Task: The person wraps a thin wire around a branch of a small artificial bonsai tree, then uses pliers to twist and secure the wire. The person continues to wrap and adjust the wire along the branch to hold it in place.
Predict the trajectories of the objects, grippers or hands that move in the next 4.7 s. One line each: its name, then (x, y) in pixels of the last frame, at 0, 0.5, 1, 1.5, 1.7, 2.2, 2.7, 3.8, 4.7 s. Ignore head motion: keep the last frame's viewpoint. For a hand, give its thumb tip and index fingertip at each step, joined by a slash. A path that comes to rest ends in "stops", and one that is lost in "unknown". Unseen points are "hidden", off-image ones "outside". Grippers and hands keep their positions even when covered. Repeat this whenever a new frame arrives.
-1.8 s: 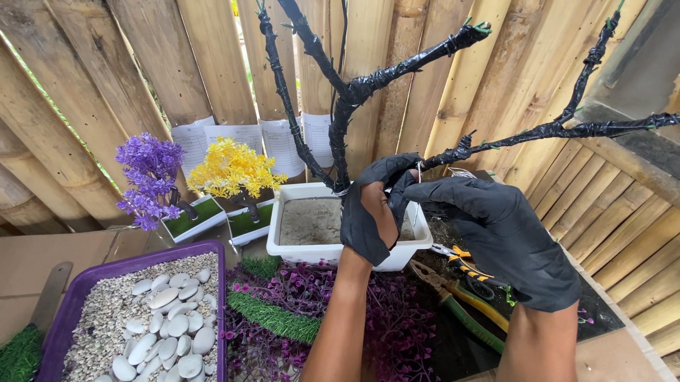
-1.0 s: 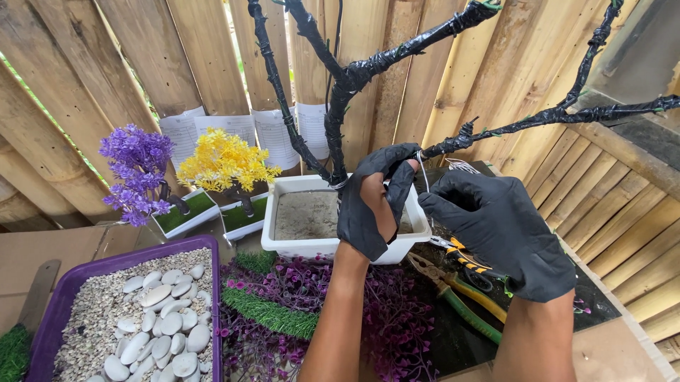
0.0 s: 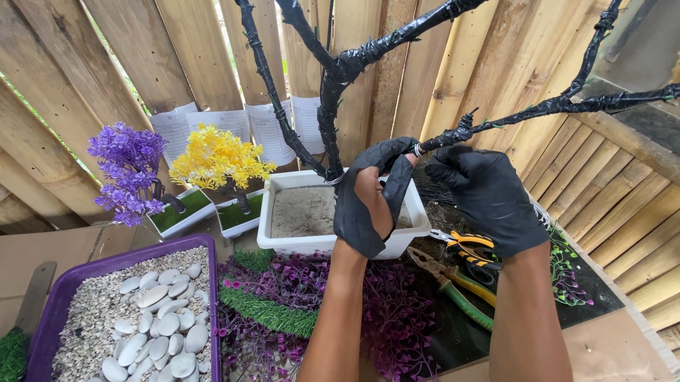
thin white wire: (419, 152) (417, 152) (414, 149) (414, 148) (415, 146) (413, 146) (415, 146) (407, 145) (406, 144)
left hand: (415, 161)/(412, 140) (417, 161)/(411, 140) (421, 157)/(411, 135) (423, 158)/(410, 135) (423, 157)/(409, 134) (427, 155)/(410, 131) (432, 154)/(412, 130) (432, 154)/(404, 129) (423, 145)/(403, 126)
right hand: (425, 171)/(428, 164) (441, 154)/(449, 158) (412, 152)/(423, 148) (414, 143)/(424, 141) (404, 143)/(412, 140) (395, 149)/(404, 139) (386, 152)/(402, 136) (401, 160)/(409, 146) (400, 150)/(409, 137)

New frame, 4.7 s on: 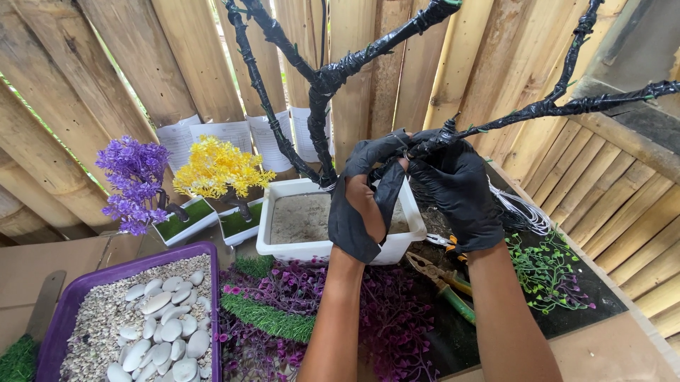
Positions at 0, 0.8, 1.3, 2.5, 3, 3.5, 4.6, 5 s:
left hand: (420, 152)/(401, 134) (411, 145)/(402, 133) (401, 145)/(397, 133) (404, 150)/(400, 145) (412, 159)/(401, 152) (403, 154)/(398, 150) (403, 154)/(399, 130) (405, 156)/(399, 134)
right hand: (398, 157)/(407, 144) (403, 158)/(410, 148) (397, 160)/(407, 151) (397, 157)/(402, 151) (424, 155)/(406, 156) (400, 162)/(402, 158) (392, 174)/(395, 168) (400, 174)/(400, 167)

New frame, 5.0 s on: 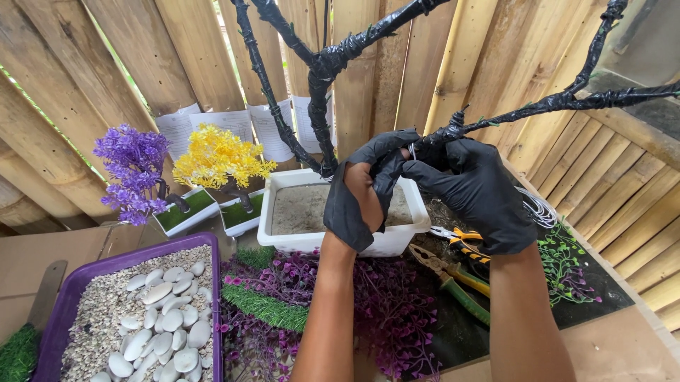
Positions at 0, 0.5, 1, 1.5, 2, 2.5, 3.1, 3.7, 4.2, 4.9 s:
thin white wire: (412, 151) (413, 151) (413, 145) (413, 147) (410, 147) hidden hidden (427, 141) stops
left hand: (414, 146)/(407, 123) (417, 143)/(412, 126) (422, 144)/(410, 126) (413, 136)/(407, 123) (408, 138)/(390, 124) (414, 142)/(407, 124) (411, 143)/(405, 122) (424, 145)/(422, 132) (410, 147)/(418, 129) (423, 148)/(424, 130)
right hand: (409, 164)/(408, 157) (407, 171)/(415, 161) (405, 166)/(412, 153) (412, 157)/(418, 149) (420, 148)/(422, 140) (412, 151)/(417, 144) (417, 143)/(424, 143) (426, 142)/(428, 155) (431, 139)/(422, 151) (437, 143)/(428, 152)

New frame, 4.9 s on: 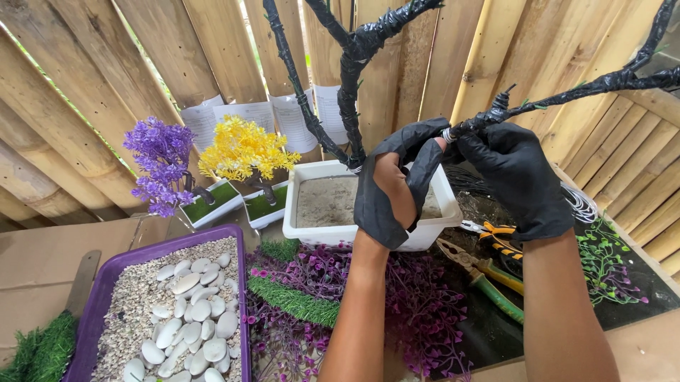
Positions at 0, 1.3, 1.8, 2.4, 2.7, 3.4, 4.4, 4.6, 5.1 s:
left hand: (442, 143)/(444, 123) (448, 145)/(458, 134) (450, 142)/(459, 130) (444, 141)/(450, 130) (443, 141)/(449, 127) (450, 144)/(450, 134) (450, 145)/(444, 127) stops
right hand: (457, 136)/(447, 146) (468, 136)/(471, 132) (463, 129)/(465, 127) (459, 139)/(458, 139) (456, 139)/(452, 140) (463, 157)/(456, 140) (469, 149)/(456, 135) (455, 143)/(447, 137) (445, 136)/(449, 129)

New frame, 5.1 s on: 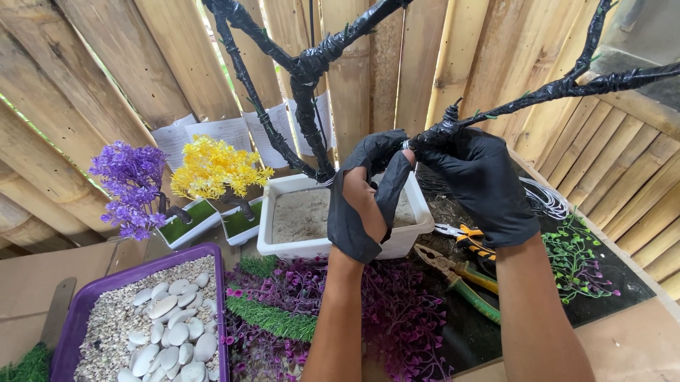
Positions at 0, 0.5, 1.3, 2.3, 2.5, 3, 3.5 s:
thin white wire: (407, 145) (401, 147) (391, 148) (407, 158) stops
orange and black needle-nose pliers: (462, 233) (462, 233) (462, 233) (462, 233) (462, 233) (469, 241) (493, 224)
left hand: (404, 155)/(401, 140) (406, 150)/(396, 134) (396, 154)/(387, 136) (414, 154)/(383, 127) (418, 166)/(401, 140) (425, 168)/(411, 143) (423, 165)/(395, 143)
right hand: (406, 147)/(412, 139) (403, 155)/(411, 142) (392, 152)/(397, 143) (423, 157)/(411, 156) (438, 198)/(437, 185) (472, 270)/(481, 247) (501, 240)/(504, 231)

